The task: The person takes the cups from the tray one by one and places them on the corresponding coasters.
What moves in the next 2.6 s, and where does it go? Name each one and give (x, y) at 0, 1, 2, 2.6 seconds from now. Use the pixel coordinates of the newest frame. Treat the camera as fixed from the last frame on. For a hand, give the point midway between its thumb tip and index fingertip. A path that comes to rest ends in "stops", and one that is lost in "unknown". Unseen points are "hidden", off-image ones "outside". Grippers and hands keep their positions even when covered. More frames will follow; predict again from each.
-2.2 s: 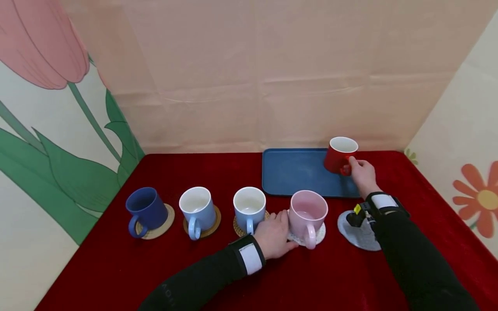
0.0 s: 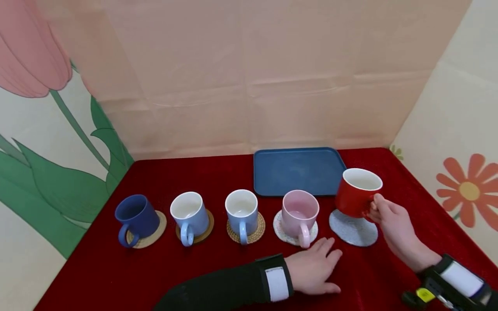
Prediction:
red mug with white interior: (358, 193) (361, 214) stops
right hand: (386, 203) (385, 231) stops

